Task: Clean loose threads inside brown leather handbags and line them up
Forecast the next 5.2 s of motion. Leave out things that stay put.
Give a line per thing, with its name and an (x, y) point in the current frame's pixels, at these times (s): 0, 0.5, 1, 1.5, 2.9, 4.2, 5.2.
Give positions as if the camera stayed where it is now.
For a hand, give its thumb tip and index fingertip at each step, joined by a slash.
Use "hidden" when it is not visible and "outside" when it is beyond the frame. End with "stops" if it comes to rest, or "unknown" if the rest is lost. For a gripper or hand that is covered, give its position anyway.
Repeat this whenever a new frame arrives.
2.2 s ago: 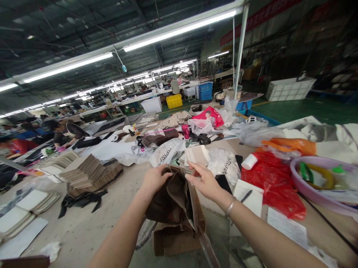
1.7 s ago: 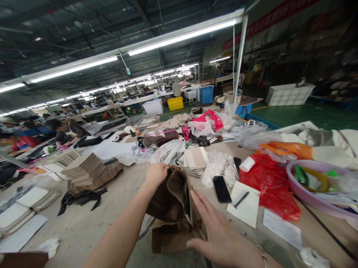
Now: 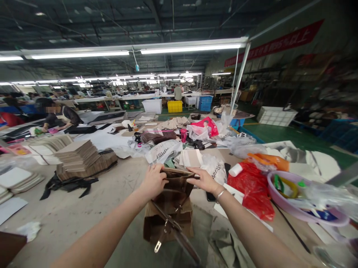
left hand: (167, 180)/(165, 181) (164, 172)/(163, 175) (165, 169)/(164, 172) (165, 169)/(163, 172) (165, 168)/(164, 171) (163, 177)/(162, 173) (163, 169)/(161, 171)
right hand: (189, 179)/(185, 170) (183, 174)/(184, 178) (184, 172)/(187, 176) (176, 173)/(177, 172) (171, 169)/(175, 172) (174, 169)/(178, 171) (167, 169)/(173, 170)

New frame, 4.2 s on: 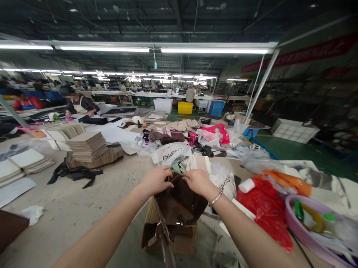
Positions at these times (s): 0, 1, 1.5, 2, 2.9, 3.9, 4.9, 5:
brown leather handbag: (179, 203) (179, 203) (180, 202) (178, 201) (171, 206) stops
left hand: (171, 184)/(171, 180) (172, 175)/(169, 177) (172, 174)/(169, 177) (170, 183)/(170, 175) (166, 176)/(166, 174) (166, 176)/(164, 174) (164, 174)/(167, 167) (165, 175)/(167, 166)
right hand: (184, 177)/(187, 180) (176, 176)/(182, 177) (175, 181)/(177, 174) (175, 173)/(173, 172) (177, 174)/(178, 177) (177, 178)/(173, 170) (171, 175)/(171, 174) (171, 174)/(172, 174)

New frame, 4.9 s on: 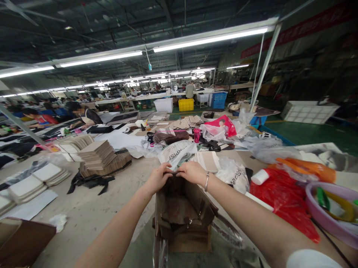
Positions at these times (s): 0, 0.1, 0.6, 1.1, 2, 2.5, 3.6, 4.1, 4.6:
left hand: (170, 175)/(172, 168) (171, 175)/(173, 166) (172, 176)/(173, 175) (172, 175)/(171, 176) (172, 172)/(174, 174) (172, 176)/(172, 172) stops

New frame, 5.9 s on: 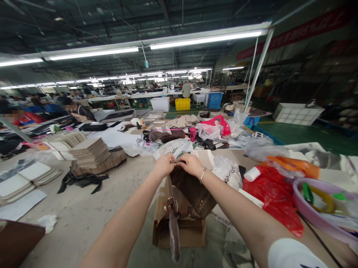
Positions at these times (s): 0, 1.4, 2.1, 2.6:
right hand: (177, 163)/(177, 162) (177, 164)/(175, 164) (181, 163)/(180, 159) (218, 191)/(212, 183)

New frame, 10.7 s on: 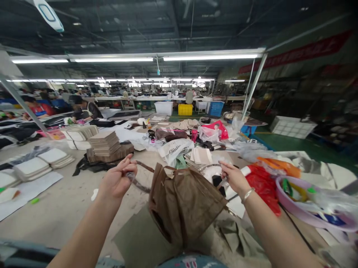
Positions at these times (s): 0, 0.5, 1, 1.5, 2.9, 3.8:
brown leather handbag: (183, 205) (187, 151) (177, 174) (182, 173) (177, 178) (179, 180)
left hand: (128, 160)/(128, 154) (150, 141)/(155, 137) (163, 172)/(159, 166) (174, 175)/(171, 164) (168, 170)/(169, 172) (169, 170)/(169, 175)
right hand: (221, 162)/(220, 159) (224, 176)/(229, 153) unknown

